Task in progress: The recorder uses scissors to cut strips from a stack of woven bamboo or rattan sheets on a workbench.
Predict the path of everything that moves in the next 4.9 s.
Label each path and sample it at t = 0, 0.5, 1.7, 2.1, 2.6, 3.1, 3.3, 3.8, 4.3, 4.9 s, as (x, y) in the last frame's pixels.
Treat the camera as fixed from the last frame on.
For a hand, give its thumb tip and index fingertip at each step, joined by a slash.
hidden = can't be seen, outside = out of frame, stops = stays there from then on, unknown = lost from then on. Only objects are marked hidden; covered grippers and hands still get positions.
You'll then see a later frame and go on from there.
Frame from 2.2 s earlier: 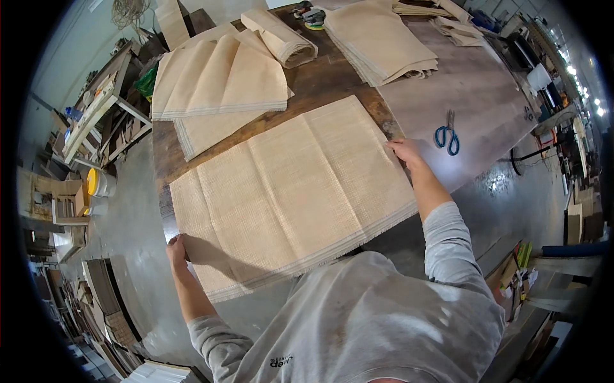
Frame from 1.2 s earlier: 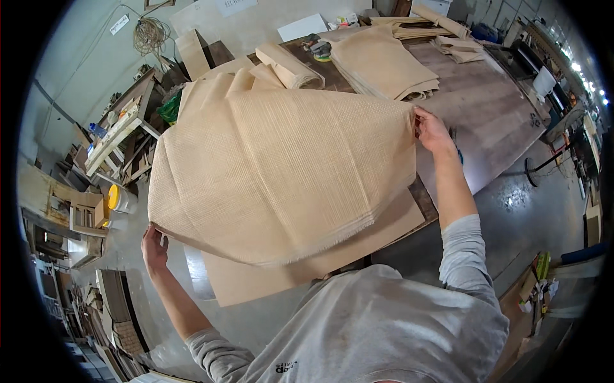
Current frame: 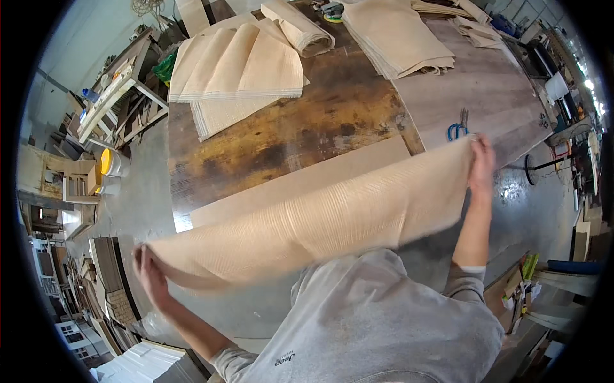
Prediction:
creased woven rattan sheet: (312, 225) (306, 211) (301, 217) (301, 216) (300, 215) (306, 203) (301, 200) stops
left hand: (145, 246)/(145, 243) (184, 217)/(185, 217) (192, 215)/(191, 216) (196, 212)/(196, 216) (199, 211)/(197, 215) (198, 206)/(197, 203) (201, 206)/(196, 205) (198, 206)/(197, 205) (197, 209)/(196, 210) (193, 207)/(197, 210)
right hand: (474, 138)/(472, 130) (403, 139)/(406, 139) (410, 138)/(413, 137) (411, 136)/(414, 136) (414, 132)/(416, 131) (417, 128)/(420, 125) (416, 126)/(416, 123) (415, 124)/(416, 120) (409, 125)/(409, 130) (415, 124)/(412, 127)

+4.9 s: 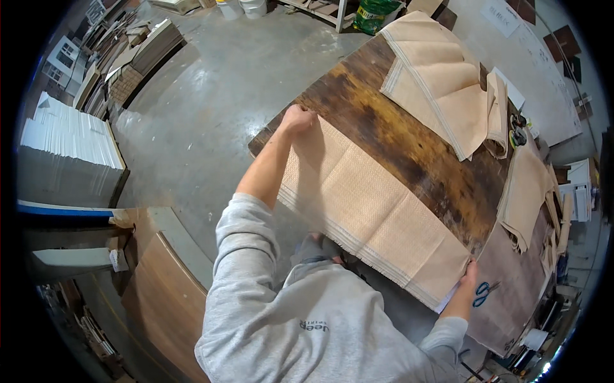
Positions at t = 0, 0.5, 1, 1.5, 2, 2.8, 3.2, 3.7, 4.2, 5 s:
creased woven rattan sheet: (376, 211) (402, 161) (354, 235) (364, 225) (373, 225) (381, 234) (383, 232) (370, 226) (368, 220) (368, 218)
left hand: (313, 113)/(310, 118) (277, 70)/(280, 76) (265, 157)/(262, 157) (263, 158)/(260, 156) (265, 150)/(262, 146) (261, 151)/(258, 149) (262, 151)/(259, 150) (270, 158)/(265, 156) (273, 160)/(268, 160) (276, 161)/(272, 163)
right hand: (472, 254)/(467, 253) (516, 285)/(513, 281) (438, 300)/(435, 298) (435, 297)/(434, 297) (432, 296)/(433, 296) (433, 294)/(432, 295) (432, 295)/(432, 296) (437, 298)/(435, 298) (442, 295)/(442, 294) (443, 294)/(441, 295)

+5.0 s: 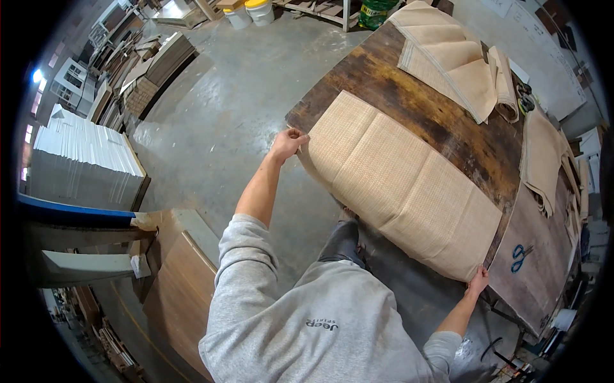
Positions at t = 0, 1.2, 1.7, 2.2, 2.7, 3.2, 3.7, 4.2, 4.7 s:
creased woven rattan sheet: (401, 186) (411, 186) (422, 189) (427, 192) (435, 199) (430, 199) (424, 187) (415, 185) (415, 184)
left hand: (308, 136)/(304, 138) (310, 137)/(307, 137) (297, 125)/(294, 122) (407, 206)/(413, 199) (407, 220)/(420, 210) (411, 212)/(427, 195) (389, 152)/(398, 133) (403, 143)/(402, 134) (405, 142)/(405, 134)
right hand: (479, 265)/(478, 266) (477, 269)/(477, 268) (474, 267)/(474, 268) (358, 286)/(359, 286) (429, 278)/(433, 279) (453, 230)/(470, 225) (462, 232)/(477, 229) (460, 193)/(468, 185) (464, 190)/(469, 189)

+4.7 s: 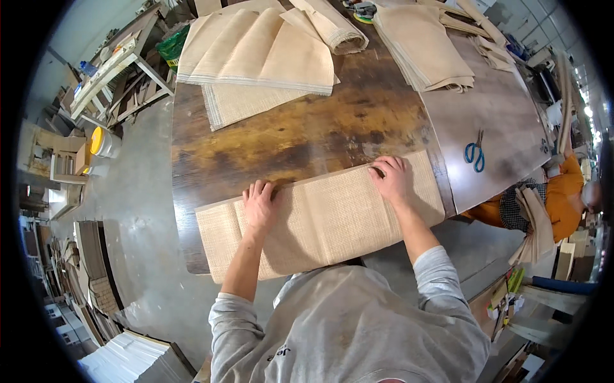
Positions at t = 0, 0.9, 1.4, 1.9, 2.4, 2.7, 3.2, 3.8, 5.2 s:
creased woven rattan sheet: (322, 216) (323, 216) (323, 212) (324, 212) (336, 206) (330, 205) (320, 215) (317, 210) (326, 204)
left hand: (281, 192)/(275, 184) (274, 194)/(269, 186) (271, 186)/(267, 180) (266, 182)/(265, 174) (229, 206)/(221, 192) (202, 224)/(195, 221) (209, 224)/(207, 225) (197, 213)/(195, 216) (196, 207)/(194, 207)
right hand: (372, 170)/(375, 162) (377, 167)/(380, 163) (375, 162)/(378, 157) (372, 160)/(376, 157) (387, 168)/(394, 158) (432, 185)/(436, 183) (437, 180)/(436, 179) (442, 171)/(442, 171) (435, 183)/(436, 181)

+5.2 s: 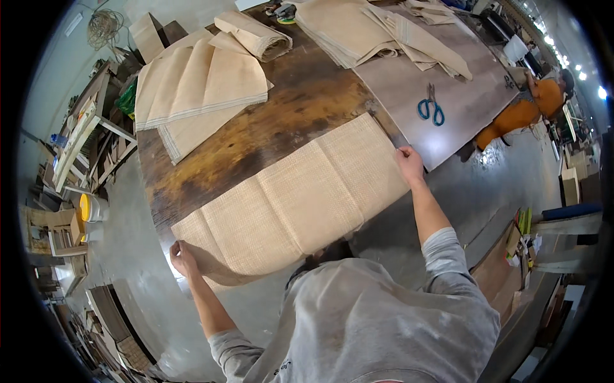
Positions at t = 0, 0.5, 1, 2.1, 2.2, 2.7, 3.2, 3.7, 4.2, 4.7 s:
creased woven rattan sheet: (293, 203) (292, 204) (295, 201) (278, 210) (295, 198) (276, 213) (287, 209) (298, 208) (301, 217) (303, 220)
left hand: (180, 240)/(179, 241) (180, 242)/(178, 243) (228, 211)/(214, 198) (240, 252)/(218, 247) unknown
right hand: (398, 152)/(399, 150) (395, 155)/(398, 152) (361, 138)/(369, 120) (381, 121)/(381, 111) (381, 118)/(381, 109) (378, 115)/(378, 107) (375, 118)/(373, 108) (364, 141)/(362, 135) (355, 151)/(354, 144) (354, 146)/(352, 139)

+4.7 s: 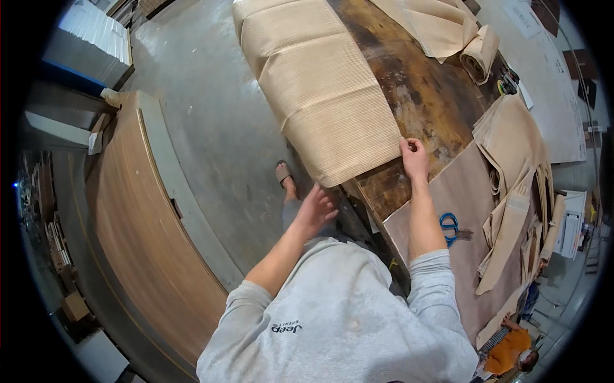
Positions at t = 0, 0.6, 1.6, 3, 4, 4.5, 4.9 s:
creased woven rattan sheet: (319, 88) (322, 90) (318, 83) (309, 60) (311, 58) (311, 56) (311, 61)
blue-handled scissors: (453, 231) (452, 231) (402, 236) (448, 209) stops
left hand: (317, 184)/(332, 189) (329, 182)/(340, 183) (323, 183)/(329, 185) (235, 14)/(231, 10) (248, 5)/(241, 9) (248, 4)/(241, 5) (249, 5)/(248, 6)
right hand: (400, 140)/(405, 142) (437, 233)/(445, 229) (390, 242)/(398, 224) (366, 162)/(382, 153) (367, 164)/(381, 160) (366, 160)/(379, 158) (371, 172)/(386, 172)

